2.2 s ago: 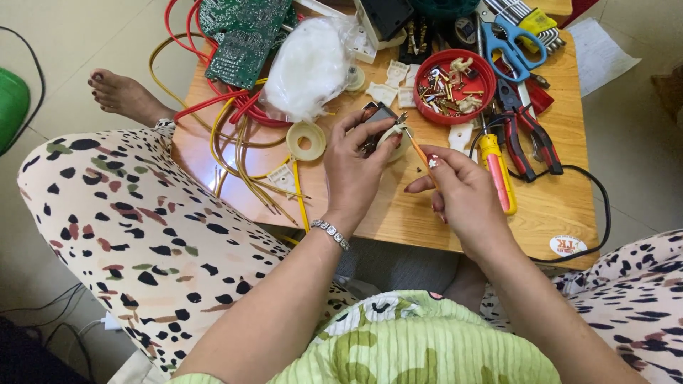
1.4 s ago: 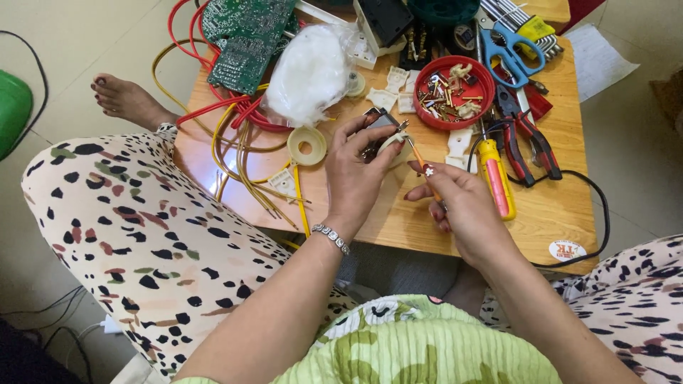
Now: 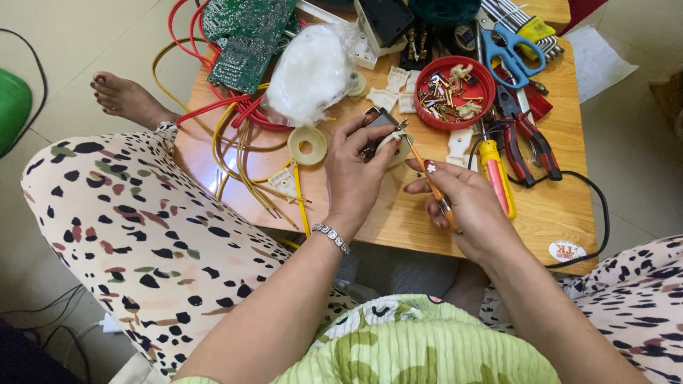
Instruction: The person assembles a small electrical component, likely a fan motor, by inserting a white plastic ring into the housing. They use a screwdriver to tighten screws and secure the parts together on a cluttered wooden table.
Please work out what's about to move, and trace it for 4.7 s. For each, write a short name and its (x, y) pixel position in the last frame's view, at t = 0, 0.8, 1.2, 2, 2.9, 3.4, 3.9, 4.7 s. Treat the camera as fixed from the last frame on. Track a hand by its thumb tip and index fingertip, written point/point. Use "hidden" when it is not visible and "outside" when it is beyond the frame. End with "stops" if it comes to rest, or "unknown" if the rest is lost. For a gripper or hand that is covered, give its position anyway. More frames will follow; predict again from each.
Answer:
thin orange screwdriver: (432, 185) (425, 173) (427, 179) (425, 173) (427, 182) (428, 180) (428, 179) (431, 185)

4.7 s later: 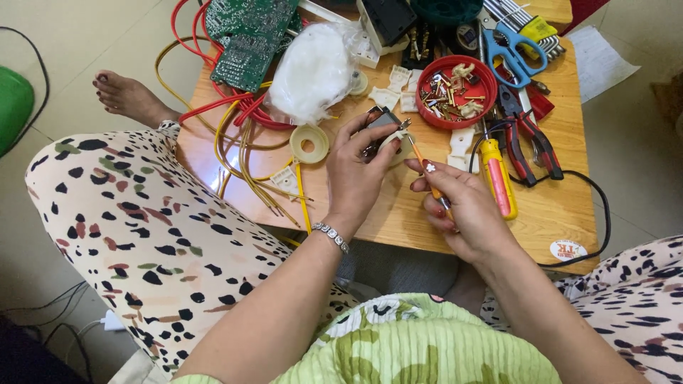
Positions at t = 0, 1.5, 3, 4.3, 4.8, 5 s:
left hand: (397, 141)/(393, 120) (394, 142)/(391, 122) (394, 140)/(390, 122) (397, 146)/(395, 126) (391, 156)/(395, 123) (393, 155)/(393, 123)

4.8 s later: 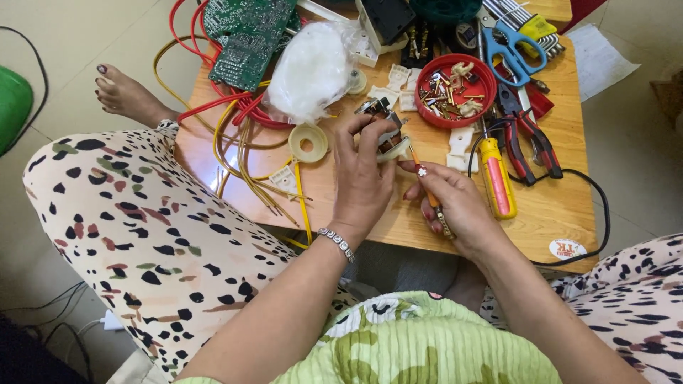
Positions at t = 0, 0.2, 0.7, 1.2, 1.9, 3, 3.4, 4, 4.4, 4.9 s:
small motor with white plastic ring housing: (384, 130) (384, 129) (389, 135) (392, 141) (395, 142) (394, 141) (394, 140) stops
thin orange screwdriver: (429, 192) (430, 192) (430, 189) (428, 189) (433, 191) (432, 194) (435, 193) (438, 195) (438, 195) (444, 170)
left hand: (391, 157)/(395, 124) (393, 156)/(394, 123) (401, 140)/(385, 114) (397, 136)/(389, 117) (403, 143)/(392, 118) (401, 144)/(393, 122) (409, 150)/(401, 121) (399, 152)/(404, 128) (397, 153)/(401, 129) (386, 138)/(386, 117)
right hand: (424, 171)/(409, 163) (425, 170)/(408, 163) (428, 168)/(411, 158) (426, 167)/(408, 158) (429, 172)/(412, 165) (428, 173)/(414, 168) (433, 174)/(417, 172) (431, 171)/(408, 169) (428, 169)/(405, 168) (436, 179)/(434, 176)

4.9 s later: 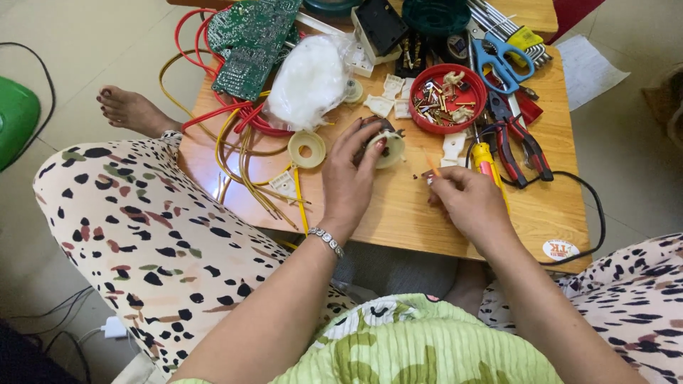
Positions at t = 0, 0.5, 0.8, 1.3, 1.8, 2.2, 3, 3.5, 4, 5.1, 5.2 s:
small motor with white plastic ring housing: (384, 144) (387, 150) (384, 152) (391, 141) (398, 119) (385, 120) (390, 125) (389, 125) stops
thin orange screwdriver: (437, 174) (374, 190) stops
left hand: (381, 144)/(381, 124) (385, 143)/(384, 126) (391, 145)/(385, 127) (365, 129)/(377, 114) (391, 143)/(381, 113) (389, 137)/(367, 104) (381, 131)/(377, 107) (379, 133)/(376, 106) (383, 133)/(371, 102) (386, 135)/(370, 97) (389, 137)/(371, 97)
right hand: (431, 183)/(429, 181) (438, 169)/(441, 147) (403, 162)/(406, 124) (415, 138)/(409, 130) (414, 126)/(416, 124) (397, 130)/(407, 123) (406, 138)/(416, 105) (404, 136)/(414, 105) (397, 129)/(405, 101) (392, 128)/(413, 103) (395, 120)/(399, 105)

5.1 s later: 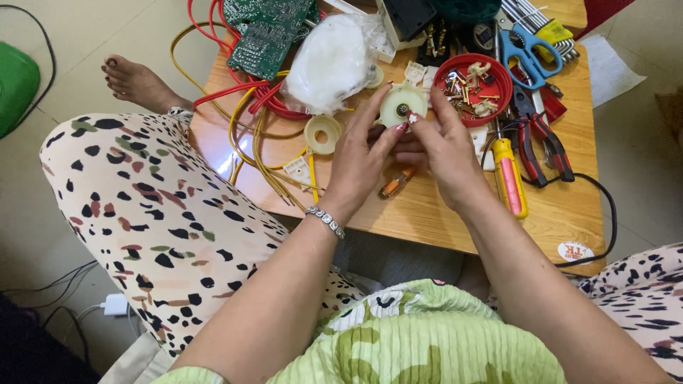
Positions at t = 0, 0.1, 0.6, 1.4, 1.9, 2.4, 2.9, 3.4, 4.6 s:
small motor with white plastic ring housing: (402, 110) (404, 110) (405, 111) (404, 111) (404, 114) (402, 118) (404, 118) (400, 125) (389, 143)
thin orange screwdriver: (401, 178) (401, 178) (401, 178) (401, 178) (401, 178) (401, 178) (401, 178) (401, 178) (441, 161)
left hand: (406, 122)/(392, 79) (409, 124)/(394, 80) (408, 127)/(392, 82) (415, 132)/(392, 77) (417, 131)/(393, 81) (415, 137)/(389, 100) (408, 122)/(395, 94) (404, 127)/(403, 96) (398, 141)/(387, 114)
right hand: (413, 114)/(434, 89) (415, 106)/(419, 91) (416, 107)/(412, 93) (419, 107)/(414, 94) (432, 100)/(417, 105) (427, 101)/(412, 106) (433, 111)/(416, 110) (430, 119)/(421, 114) (409, 168)/(412, 161)

